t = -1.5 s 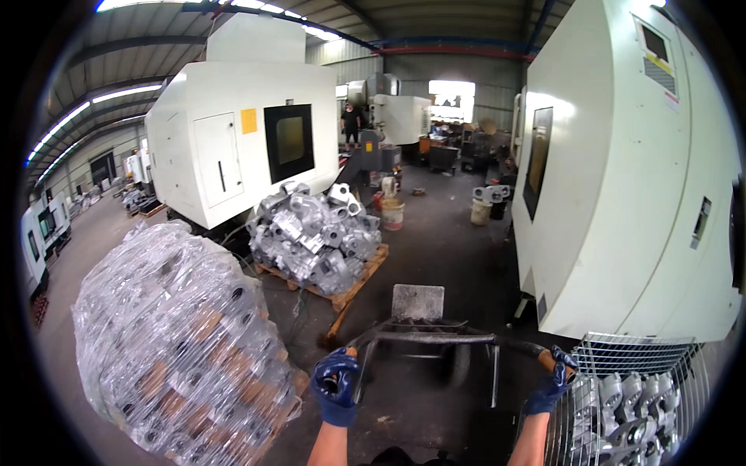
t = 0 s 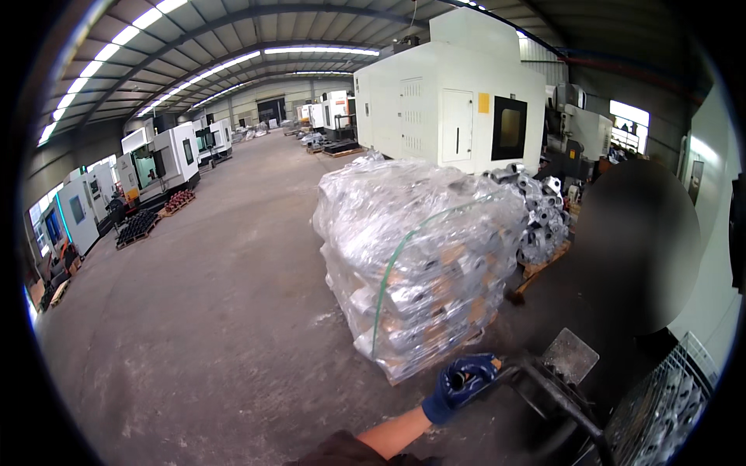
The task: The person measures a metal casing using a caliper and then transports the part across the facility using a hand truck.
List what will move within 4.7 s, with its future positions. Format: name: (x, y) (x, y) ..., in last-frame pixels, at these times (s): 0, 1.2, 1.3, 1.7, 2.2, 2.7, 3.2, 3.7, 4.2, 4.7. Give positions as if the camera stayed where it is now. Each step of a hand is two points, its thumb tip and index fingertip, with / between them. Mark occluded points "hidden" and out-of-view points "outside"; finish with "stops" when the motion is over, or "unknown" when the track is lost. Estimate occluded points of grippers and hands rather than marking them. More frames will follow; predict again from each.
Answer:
black metal hand truck: (562, 396) hidden hidden hidden hidden hidden hidden outside (245, 386) (248, 254)
left hand: (487, 377)/(489, 376) (122, 462)/(130, 465) unknown

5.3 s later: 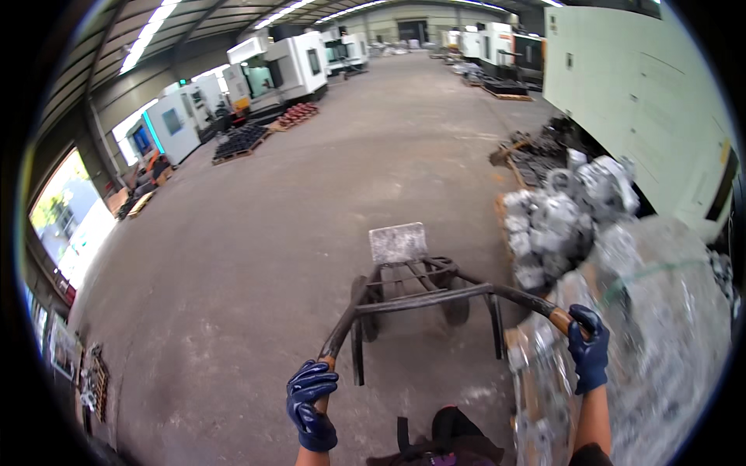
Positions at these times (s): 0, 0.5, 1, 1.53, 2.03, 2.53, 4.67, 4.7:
black metal hand truck: (414, 294) (384, 169) (370, 120) (369, 100) (365, 88) (369, 79) (393, 59) (393, 59)
left hand: (314, 397)/(330, 389) (313, 219)/(308, 217) (322, 143)/(322, 143) (323, 121)/(323, 121) (335, 101)/(334, 101) (341, 91)/(339, 90) (375, 62)/(376, 62) (376, 62)/(376, 62)
right hand: (576, 325)/(578, 313) (481, 190)/(481, 186) (435, 131)/(434, 129) (407, 108)/(405, 105) (399, 94)/(398, 92) (392, 85)/(391, 83) (401, 62)/(401, 61) (402, 61)/(401, 60)

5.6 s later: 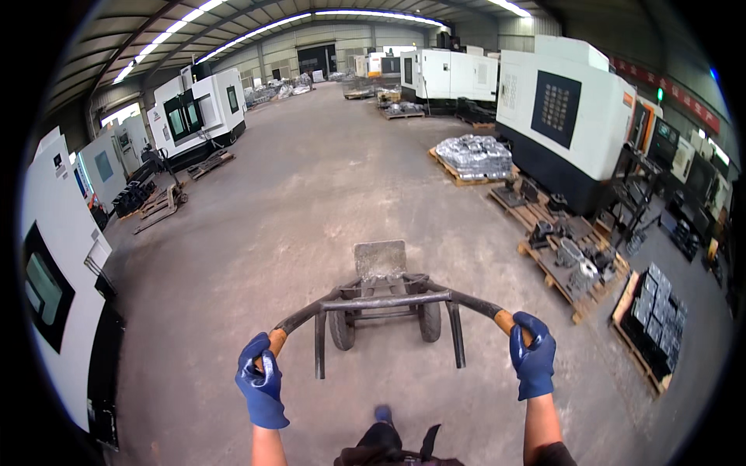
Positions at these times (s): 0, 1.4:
black metal hand truck: (385, 296) (359, 115)
left hand: (267, 355)/(264, 344) (323, 131)/(321, 129)
right hand: (519, 328)/(523, 318) (402, 120)/(403, 118)

